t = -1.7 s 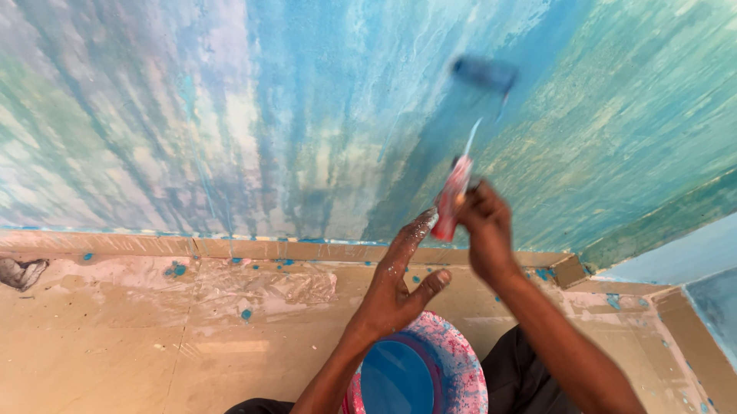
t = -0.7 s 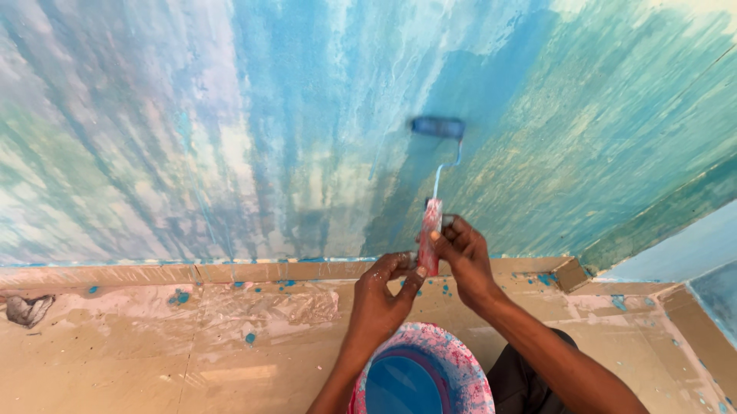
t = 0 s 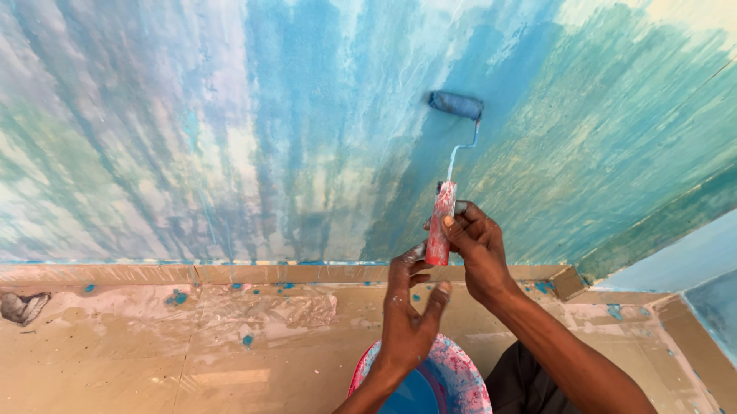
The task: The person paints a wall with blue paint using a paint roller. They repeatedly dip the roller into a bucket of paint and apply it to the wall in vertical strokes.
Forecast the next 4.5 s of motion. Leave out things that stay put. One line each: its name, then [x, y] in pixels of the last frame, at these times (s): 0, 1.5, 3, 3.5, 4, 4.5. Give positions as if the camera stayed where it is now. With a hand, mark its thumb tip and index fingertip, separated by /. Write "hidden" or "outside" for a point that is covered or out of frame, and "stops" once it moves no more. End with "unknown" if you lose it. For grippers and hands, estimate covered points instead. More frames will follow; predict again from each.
small paint roller with red handle: [448, 183] [470, 151] [449, 171] [430, 183] [423, 191] [417, 185]
left hand: [446, 284]/[423, 244] [457, 301]/[437, 246] [438, 275]/[423, 248] [417, 265]/[409, 254] [419, 275]/[411, 263] [401, 272]/[400, 263]
right hand: [446, 215]/[439, 205] [466, 198]/[458, 190] [444, 208]/[440, 199] [428, 220]/[424, 209] [425, 233]/[410, 228] [412, 236]/[401, 232]

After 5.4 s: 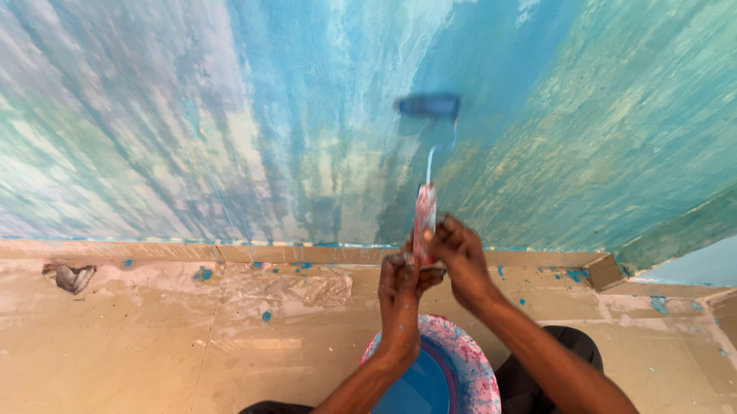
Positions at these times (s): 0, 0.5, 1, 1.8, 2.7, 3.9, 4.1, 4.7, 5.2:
small paint roller with red handle: [427, 185] [425, 197] [409, 216] [413, 208] [408, 233] [406, 235] [399, 253] [396, 259] [401, 255]
left hand: [411, 262]/[417, 259] [407, 251]/[412, 261] [407, 246]/[395, 228] [403, 240]/[401, 227] [413, 248]/[401, 258] [409, 248]/[394, 264] [410, 261]/[388, 281] [406, 265]/[385, 285] [410, 268]/[388, 284]
right hand: [424, 234]/[419, 230] [420, 240]/[414, 233] [404, 257]/[395, 250] [408, 254]/[401, 245] [404, 274]/[400, 271] [404, 281]/[396, 264] [399, 286]/[391, 284] [396, 287]/[390, 291] [403, 285]/[394, 286]

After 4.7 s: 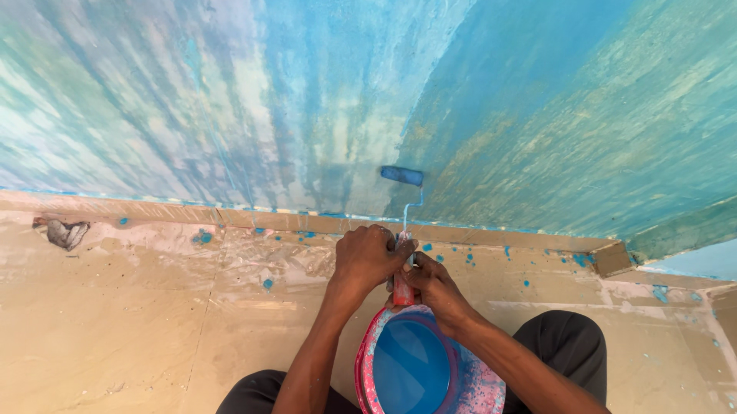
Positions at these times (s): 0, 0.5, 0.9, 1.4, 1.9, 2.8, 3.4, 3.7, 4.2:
small paint roller with red handle: [404, 233] [410, 230] [417, 228] [399, 261] [418, 237] [401, 241] stops
left hand: [415, 241]/[391, 259] [419, 244]/[394, 259] [427, 239]/[401, 255] [409, 248]/[389, 274] [423, 234]/[404, 259] [411, 232]/[397, 259] [404, 235]/[399, 262] stops
right hand: [402, 263]/[396, 266] [410, 261]/[400, 261] [419, 262]/[408, 264] [414, 259]/[400, 277] [436, 248]/[423, 262] [415, 240]/[404, 254] [413, 243]/[406, 259] [412, 239]/[406, 254] [411, 239]/[406, 252]

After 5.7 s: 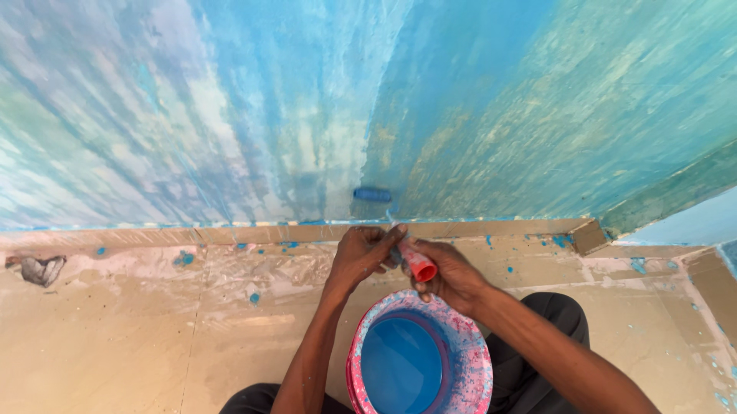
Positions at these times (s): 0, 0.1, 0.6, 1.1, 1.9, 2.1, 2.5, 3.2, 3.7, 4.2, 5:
small paint roller with red handle: [397, 232] [395, 240] [449, 249] [455, 329] [415, 336] [441, 325] [466, 313] [411, 332] [401, 327] [424, 277] [405, 308]
pink paint-splattered bucket: [419, 358] [419, 358] [419, 358] [419, 358] [417, 358] [418, 356] [400, 356] [338, 382] stops
left hand: [401, 228]/[395, 253] [398, 230]/[391, 256] [447, 291]/[445, 277] outside [339, 375]/[339, 379] [335, 361]/[341, 373] [305, 333]/[315, 351] [241, 346]/[251, 375] outside outside outside
right hand: [417, 239]/[408, 256] [410, 238]/[401, 255] [469, 299]/[448, 294] [492, 357]/[490, 339] [445, 340]/[438, 322] [482, 338]/[469, 311] [508, 337]/[508, 308] [439, 356]/[442, 327] [437, 343]/[433, 318] [456, 268]/[442, 257] [431, 345]/[426, 316]

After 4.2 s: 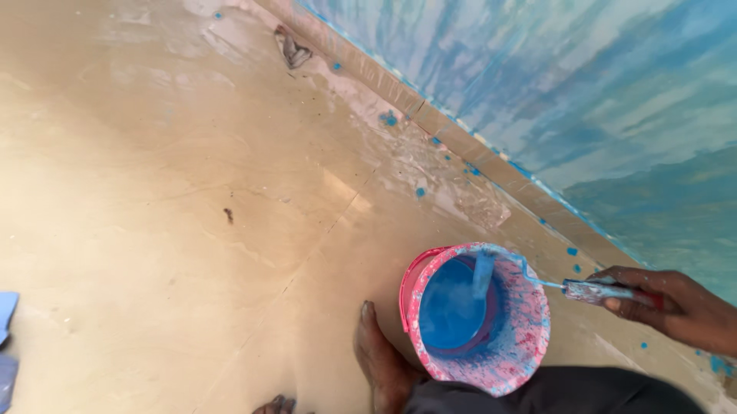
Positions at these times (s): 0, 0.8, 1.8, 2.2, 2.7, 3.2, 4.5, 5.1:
small paint roller with red handle: [557, 286] [544, 305] [495, 306] [486, 309] [477, 309] [460, 290] [718, 128] outside
left hand: [289, 380]/[278, 381] [375, 334]/[372, 328] [401, 317]/[405, 312] [408, 317]/[412, 310] [435, 320]/[440, 304] [460, 309]/[457, 302] [726, 141]/[689, 132] outside/[718, 124]
right hand: [603, 307]/[591, 286] [543, 350]/[554, 325] [504, 352]/[528, 331] [488, 348]/[511, 338] [481, 346]/[472, 327] [454, 322]/[455, 297] [654, 164]/[659, 151] [680, 161]/[680, 159]

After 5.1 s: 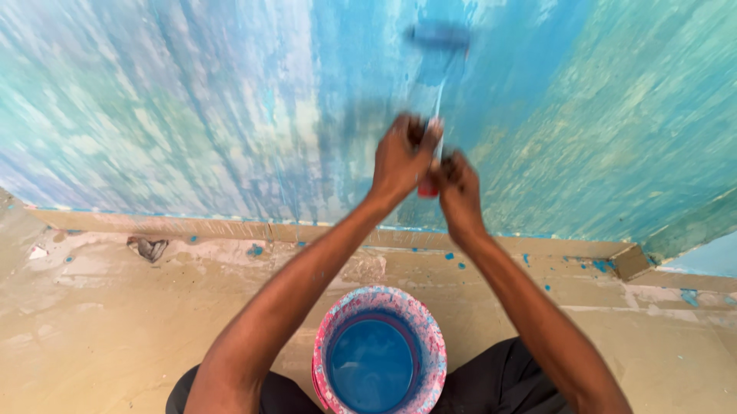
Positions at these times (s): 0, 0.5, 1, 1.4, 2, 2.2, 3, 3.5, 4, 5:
small paint roller with red handle: [436, 118] [450, 100] [434, 127] [422, 163] [412, 155] [411, 225] [404, 218] [416, 181] [428, 120] [432, 157]
left hand: [440, 127]/[423, 138] [451, 115]/[437, 124] [437, 136]/[423, 143] [427, 164]/[414, 173] [415, 170]/[411, 169] [413, 228]/[407, 230] [409, 219]/[401, 224] [421, 186]/[412, 187] [427, 139]/[419, 137] [435, 170]/[425, 165]
right hand: [430, 164]/[432, 163] [439, 158]/[435, 148] [430, 178]/[427, 167] [420, 203]/[417, 192] [418, 202]/[416, 188] [415, 257]/[413, 247] [404, 255]/[402, 242] [410, 224]/[412, 208] [422, 183]/[422, 166] [423, 204]/[426, 193]

